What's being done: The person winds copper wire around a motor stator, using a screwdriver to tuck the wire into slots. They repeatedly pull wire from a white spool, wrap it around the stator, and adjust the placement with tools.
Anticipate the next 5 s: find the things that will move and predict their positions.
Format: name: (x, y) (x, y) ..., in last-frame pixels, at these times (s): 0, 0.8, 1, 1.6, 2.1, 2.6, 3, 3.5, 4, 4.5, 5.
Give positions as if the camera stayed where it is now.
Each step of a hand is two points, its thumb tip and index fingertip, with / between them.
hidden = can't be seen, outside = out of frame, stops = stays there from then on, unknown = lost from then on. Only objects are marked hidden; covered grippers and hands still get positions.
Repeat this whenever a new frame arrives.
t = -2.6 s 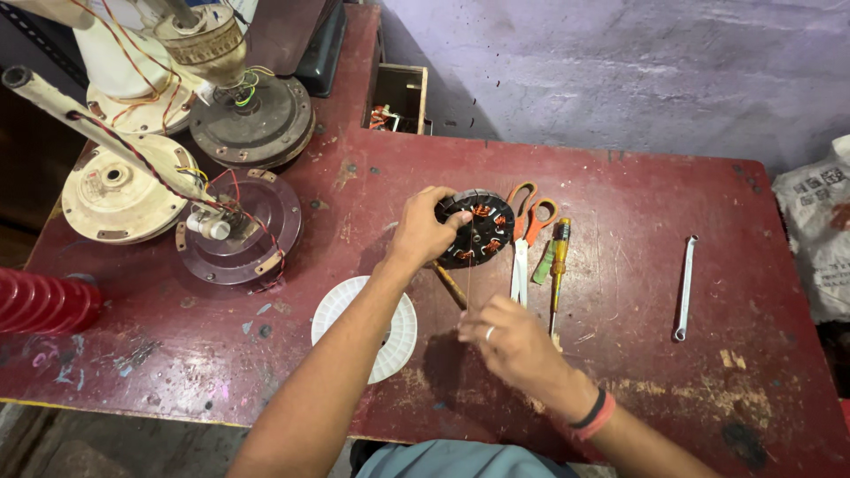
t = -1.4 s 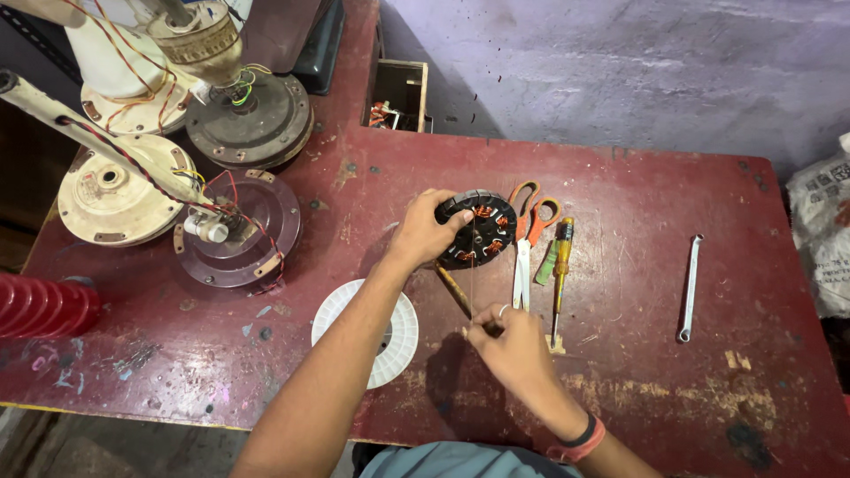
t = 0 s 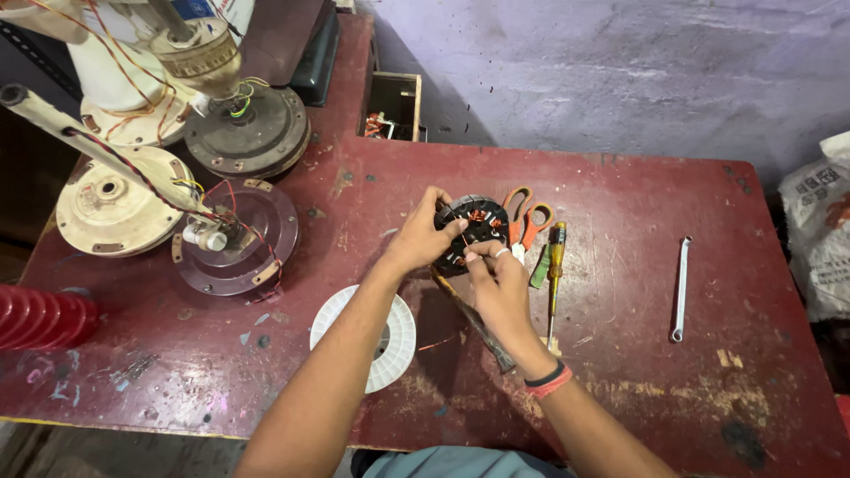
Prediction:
thin copper wire: (440, 341) (479, 285) (478, 297) (474, 257) (481, 288) (481, 312) (474, 288) (471, 285) (469, 277) (471, 271) (468, 264)
left hand: (463, 222)/(447, 203) (462, 228)/(460, 209) (465, 222)/(457, 210) (464, 227)/(455, 212) (469, 225)/(453, 182) (395, 396)/(402, 285) (363, 388)/(398, 284) (381, 405)/(406, 288) (408, 381)/(374, 281) (371, 396)/(410, 285) (394, 378)/(394, 282)
right hand: (471, 253)/(466, 254) (497, 309)/(490, 309) (489, 334)/(480, 336) (483, 275)/(478, 278) (488, 329)/(495, 321) (434, 401)/(434, 392) (453, 348)/(450, 345) (458, 340)/(468, 340) (451, 349)/(457, 346) (441, 338)/(446, 332) (437, 336)/(439, 326)

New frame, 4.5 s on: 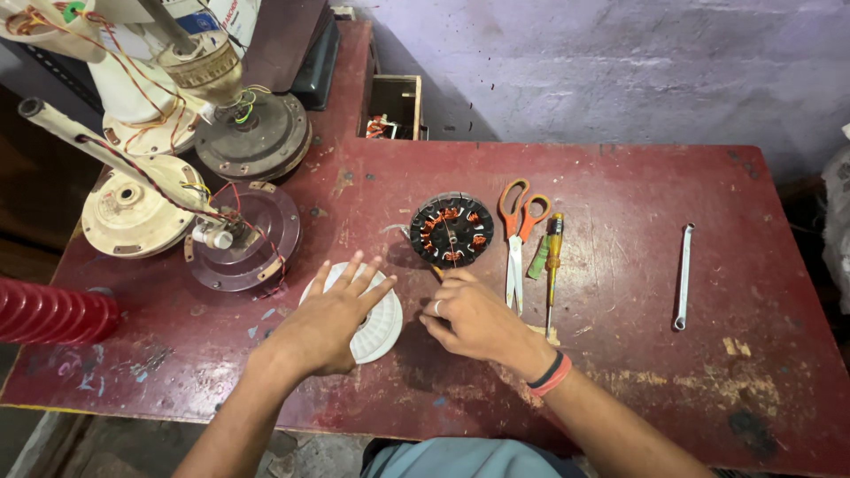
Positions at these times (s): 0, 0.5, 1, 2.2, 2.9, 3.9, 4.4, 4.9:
left hand: (357, 379)/(394, 273) (381, 363)/(382, 272) (439, 221)/(430, 202) (455, 212)/(456, 185) (449, 212)/(455, 193) stops
right hand: (423, 324)/(430, 318) (420, 322)/(422, 312) (435, 286)/(433, 277) (463, 206)/(465, 185) (530, 330)/(541, 339) (526, 416)/(528, 405) (542, 409)/(543, 396) (548, 395)/(547, 379)

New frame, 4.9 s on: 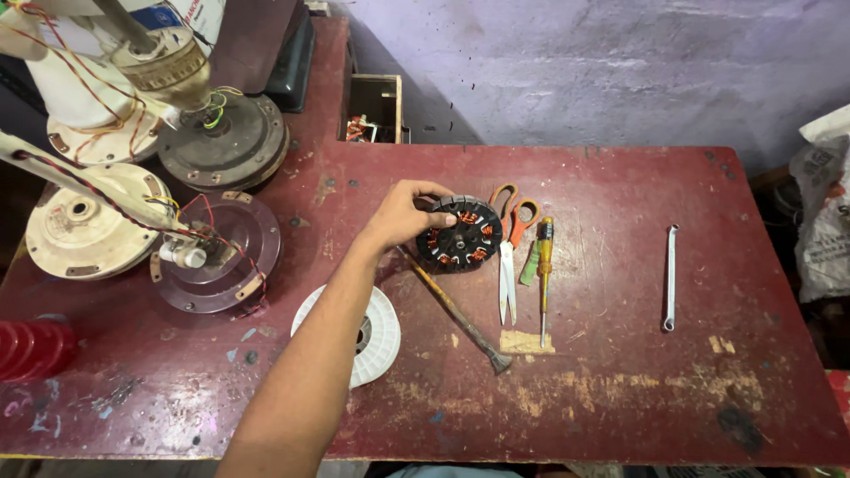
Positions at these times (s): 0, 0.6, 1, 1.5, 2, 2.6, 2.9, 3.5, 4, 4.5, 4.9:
black motor stator with copper coils: (460, 235) (458, 236) (453, 231) (451, 232) (454, 234) (459, 241) (460, 243) (470, 247) (477, 243) stops
thin copper wire: hidden hidden hidden hidden hidden (428, 293) (423, 298) (424, 298) (426, 331) stops
left hand: (449, 222)/(452, 201) (452, 222)/(454, 198) (442, 226)/(445, 181) (444, 226)/(449, 188) (448, 225)/(452, 194) (447, 234)/(460, 214) (449, 243)/(469, 218) (453, 262)/(467, 237) (464, 255)/(475, 229) (469, 258)/(471, 237) (469, 255)/(468, 231)
right hand: (552, 406)/(549, 389) (545, 285)/(548, 257) (449, 216)/(454, 172) (456, 221)/(470, 192) (469, 231)/(478, 230) (445, 243)/(441, 241) (451, 240)/(447, 240) (463, 242)/(456, 244) (457, 260)/(450, 257) (463, 260)/(453, 260) (474, 265)/(467, 265)

